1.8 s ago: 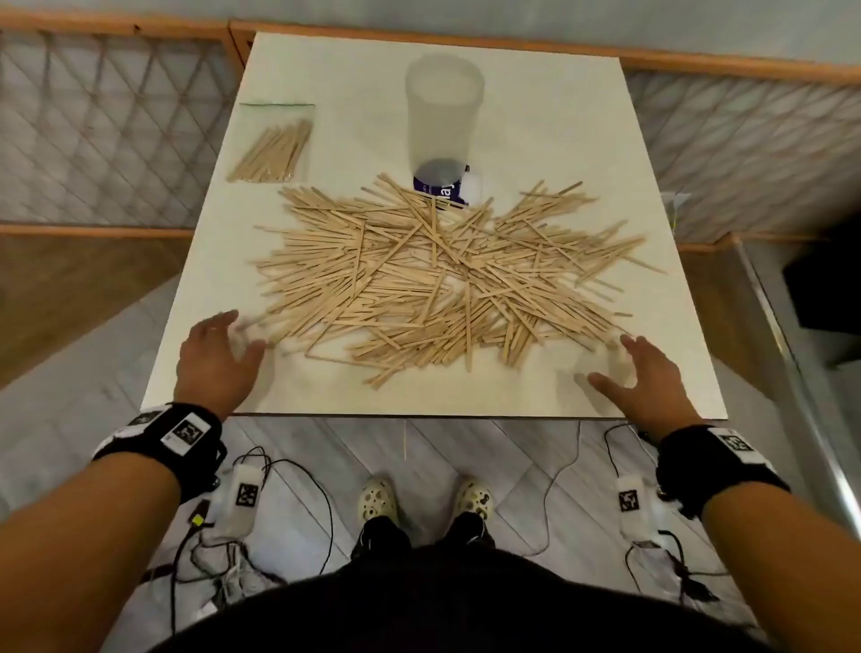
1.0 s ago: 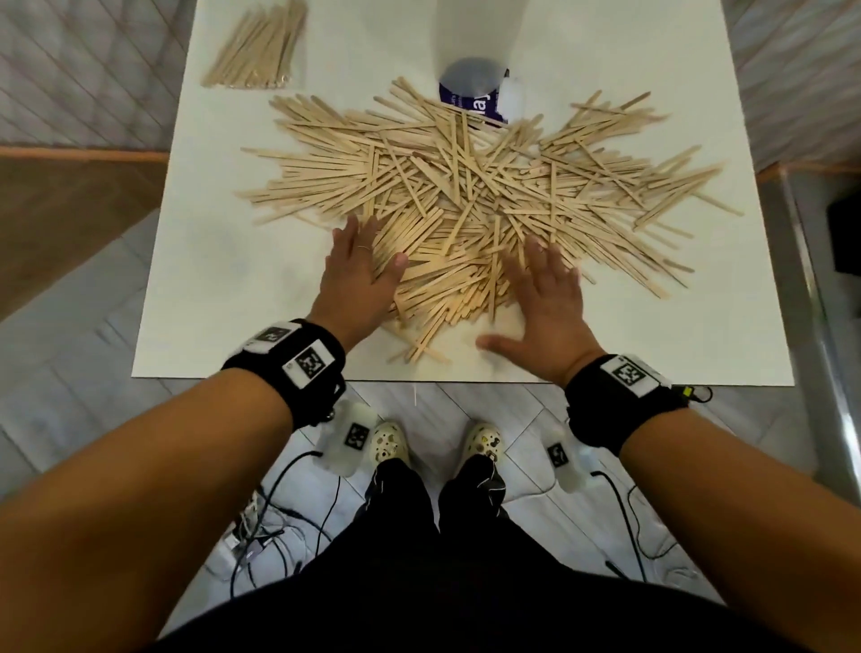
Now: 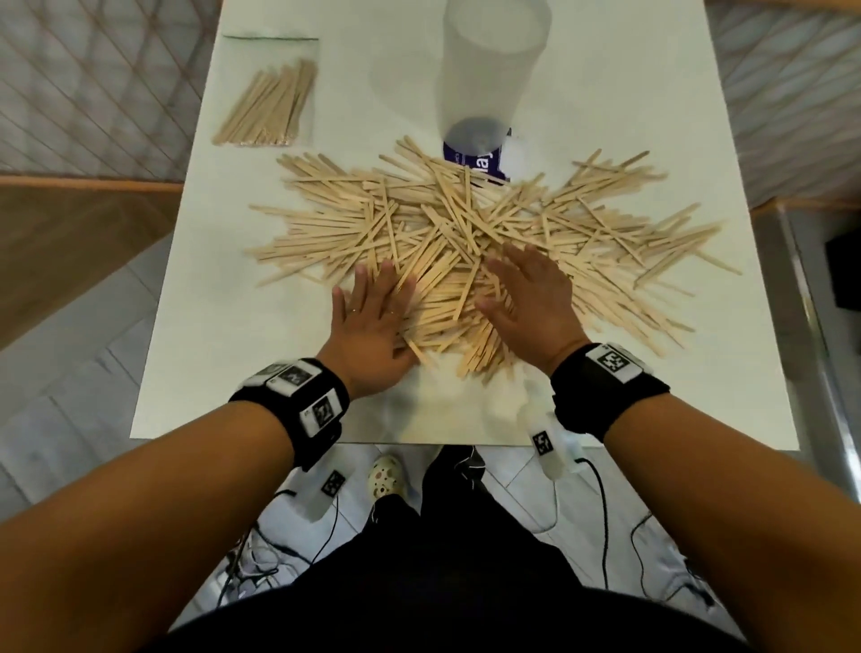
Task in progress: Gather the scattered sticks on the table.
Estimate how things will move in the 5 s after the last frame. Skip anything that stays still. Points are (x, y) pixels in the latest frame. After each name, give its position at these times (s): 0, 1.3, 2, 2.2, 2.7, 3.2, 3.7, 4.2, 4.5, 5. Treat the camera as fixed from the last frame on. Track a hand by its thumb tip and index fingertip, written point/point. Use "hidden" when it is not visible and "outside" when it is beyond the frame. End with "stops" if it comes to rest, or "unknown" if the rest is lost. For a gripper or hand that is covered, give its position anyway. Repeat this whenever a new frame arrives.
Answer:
pile of wooden sticks: (471, 249) (480, 270) (484, 262) (485, 259) (474, 258) (467, 257) (463, 251) (462, 236) (470, 239) (471, 262)
left hand: (419, 348)/(410, 274) (377, 179)/(333, 158) (365, 216)/(318, 196) (392, 229)/(355, 203) (347, 229)/(318, 223) (408, 260)/(374, 216) (397, 330)/(383, 262) (403, 310)/(388, 250) (381, 188)/(360, 144) (421, 157)/(410, 147)
right hand: (480, 296)/(486, 259) (586, 184)/(591, 165) (652, 244)/(677, 224) (615, 245)/(626, 228) (617, 299)/(641, 281) (554, 309)/(587, 271) (494, 347)/(530, 286) (494, 336)/(510, 284) (589, 177)/(593, 210) (551, 167)/(554, 166)

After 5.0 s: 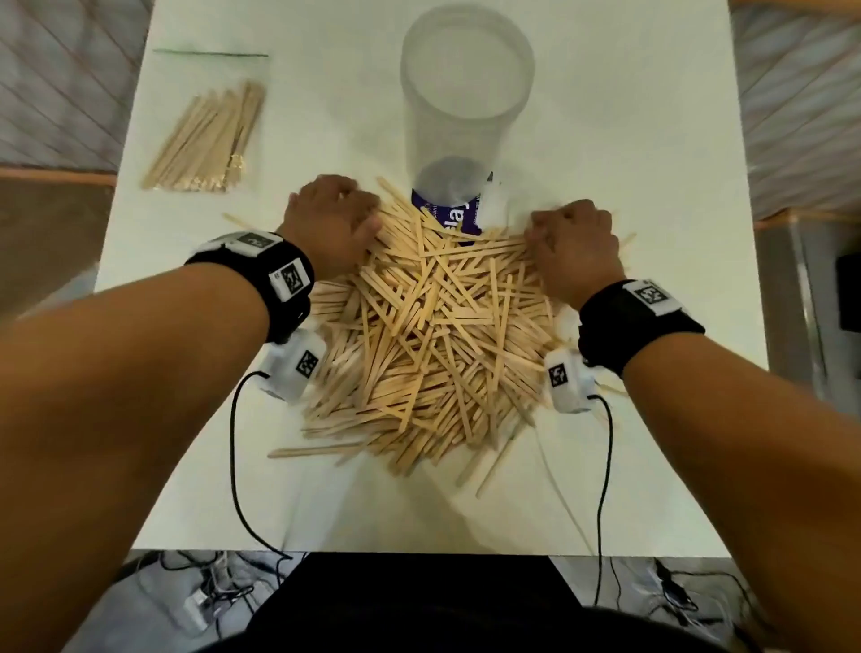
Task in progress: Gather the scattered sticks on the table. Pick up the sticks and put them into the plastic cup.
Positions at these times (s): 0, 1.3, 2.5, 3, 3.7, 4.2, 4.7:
pile of wooden sticks: (437, 337) (417, 358) (436, 425) stops
small bunch of wooden sticks: hidden hidden (425, 268) (406, 182) (446, 98) (459, 117) (468, 56)
left hand: (380, 216)/(372, 195) (412, 369)/(359, 266) (342, 288)/(328, 287) (304, 215)/(317, 224) (410, 45)/(412, 120) (432, 138)/(423, 133) (381, 143)/(449, 150)
right hand: (534, 227)/(540, 219) (479, 365)/(464, 259) (500, 246)/(480, 250) (466, 182)/(443, 194) (437, 71)/(400, 91) (437, 88)/(422, 74) outside

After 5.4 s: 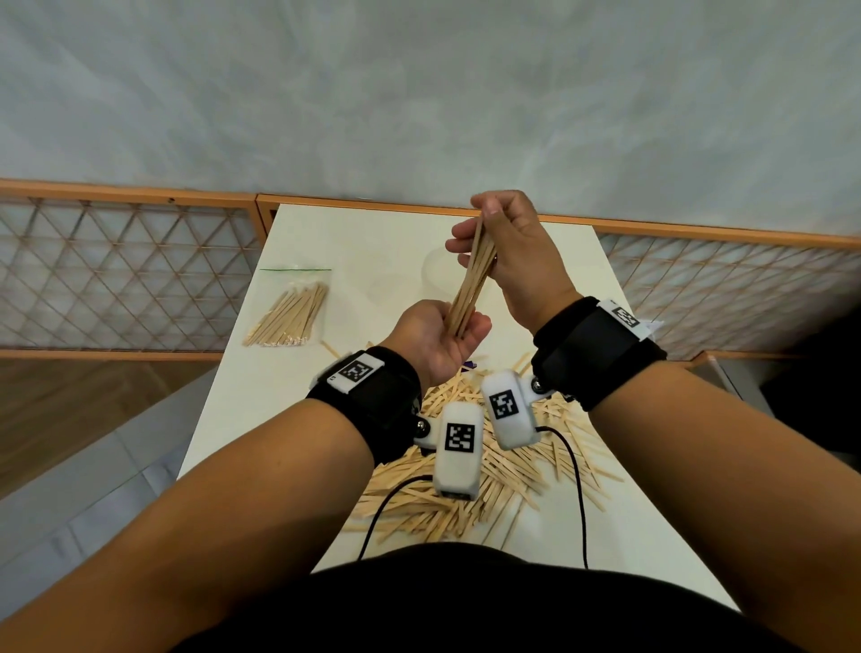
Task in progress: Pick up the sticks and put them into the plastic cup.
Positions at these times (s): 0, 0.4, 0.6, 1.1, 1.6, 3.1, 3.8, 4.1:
pile of wooden sticks: (482, 460) (482, 460) (482, 460) (482, 460) (482, 460) (458, 431) (451, 432) (445, 434)
small bunch of wooden sticks: (474, 276) (471, 281) (482, 283) (479, 280) (480, 281) (458, 291) stops
left hand: (451, 312)/(472, 311) (453, 307)/(474, 308) (456, 284)/(488, 318) (478, 281)/(490, 301) (474, 279)/(481, 304) (443, 434)/(422, 377) (397, 417)/(400, 415) (402, 410)/(404, 405)
right hand: (488, 202)/(472, 207) (471, 225)/(475, 237) (487, 222)/(490, 231) (484, 224)/(480, 235) (511, 231)/(501, 225) (500, 394)/(499, 373) (496, 402)/(490, 401) (482, 425)/(481, 403)

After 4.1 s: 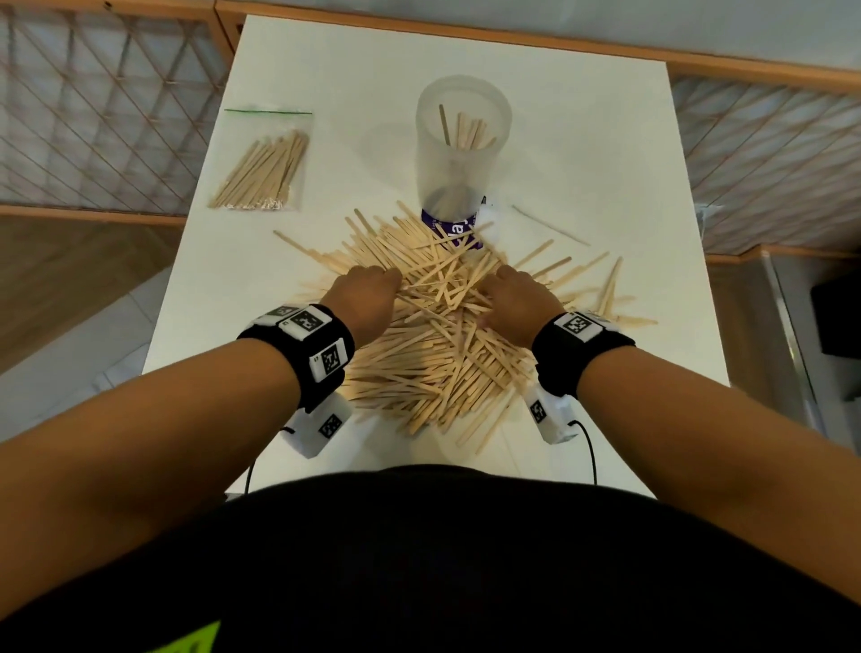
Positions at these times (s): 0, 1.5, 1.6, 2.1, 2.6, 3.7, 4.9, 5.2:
pile of wooden sticks: (433, 323) (367, 348) stops
small bunch of wooden sticks: hidden (405, 167) (406, 164) (412, 189) (478, 113) (469, 112) (463, 138) (458, 150)
left hand: (386, 293)/(389, 288) (405, 138)/(412, 117) (407, 138)/(418, 115) outside (363, 87)/(417, 137) (465, 127)/(479, 172) (357, 214)/(351, 229) (341, 238)/(335, 249)
right hand: (479, 314)/(482, 290) (425, 166)/(404, 168) (415, 170)/(394, 184) (417, 209)/(404, 227) (477, 50)/(455, 58) (475, 57)/(465, 63) (482, 100)/(471, 109) (496, 100)/(473, 103)

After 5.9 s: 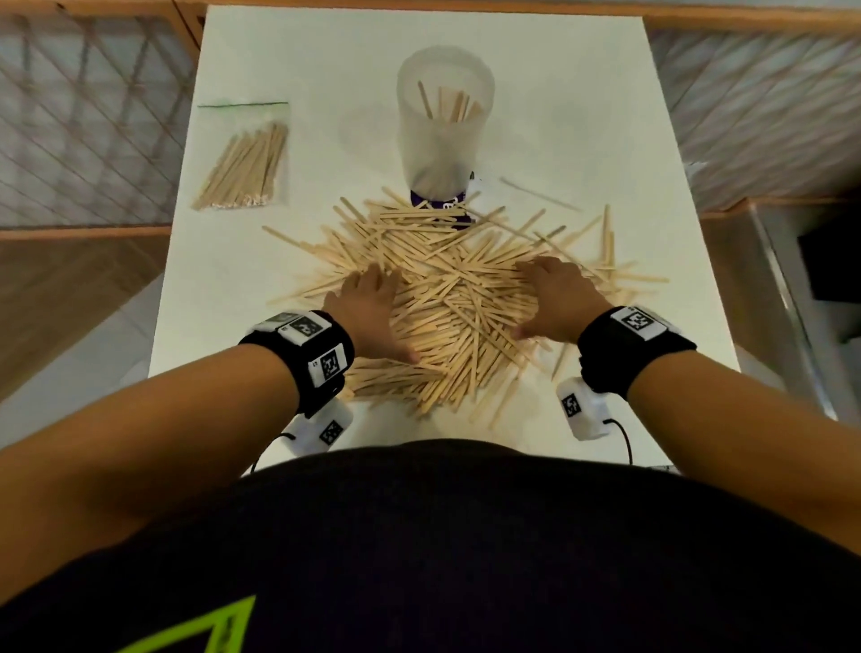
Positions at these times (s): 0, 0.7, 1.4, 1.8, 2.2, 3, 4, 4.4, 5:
pile of wooden sticks: (451, 296) (457, 301) (457, 312) (410, 333) stops
small bunch of wooden sticks: hidden hidden hidden (483, 171) (407, 175) (469, 143) (467, 113) (480, 127) (478, 114)
left hand: (420, 359)/(396, 269) (405, 284)/(411, 275) (369, 267)/(392, 234) (346, 206)/(349, 211) (332, 156)/(336, 167) (449, 150)/(412, 103) (434, 147)/(485, 176) (466, 123)/(493, 179) (487, 122)/(493, 150)
right hand: (511, 335)/(521, 263) (529, 272)/(523, 268) (527, 261)/(520, 251) (504, 202)/(502, 208) (426, 162)/(450, 179) (451, 83)/(431, 131) outside outside/(479, 2) (487, 4)/(478, 30)

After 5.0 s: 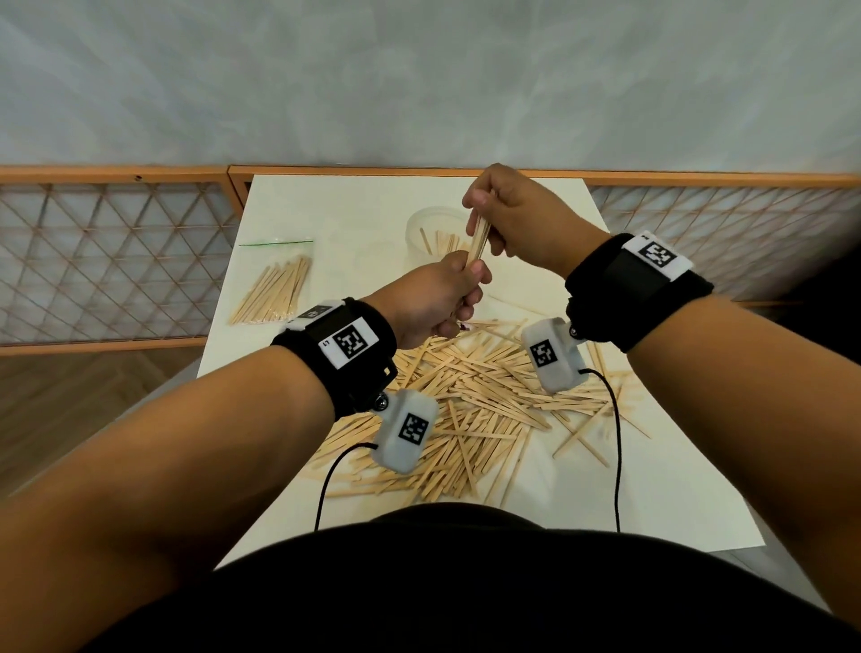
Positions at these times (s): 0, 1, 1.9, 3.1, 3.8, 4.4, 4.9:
pile of wooden sticks: (468, 408) (468, 408) (444, 394) (426, 410) stops
small bunch of wooden sticks: (474, 259) (460, 211) (451, 260) hidden hidden hidden hidden
small bunch of wooden sticks: hidden hidden hidden (451, 333) (455, 255) (414, 307) (420, 299)
left hand: (479, 262)/(485, 280) (403, 313)/(389, 317) (397, 415)/(378, 365) (398, 353)/(397, 346) (411, 318)/(425, 307) (377, 241)/(395, 223) (395, 185)/(411, 191)
right hand: (475, 194)/(470, 208) (474, 156)/(473, 161) (495, 322)/(495, 327) (491, 322)/(483, 330) (453, 234)/(445, 241) (407, 277)/(402, 281) (399, 292)/(393, 306)

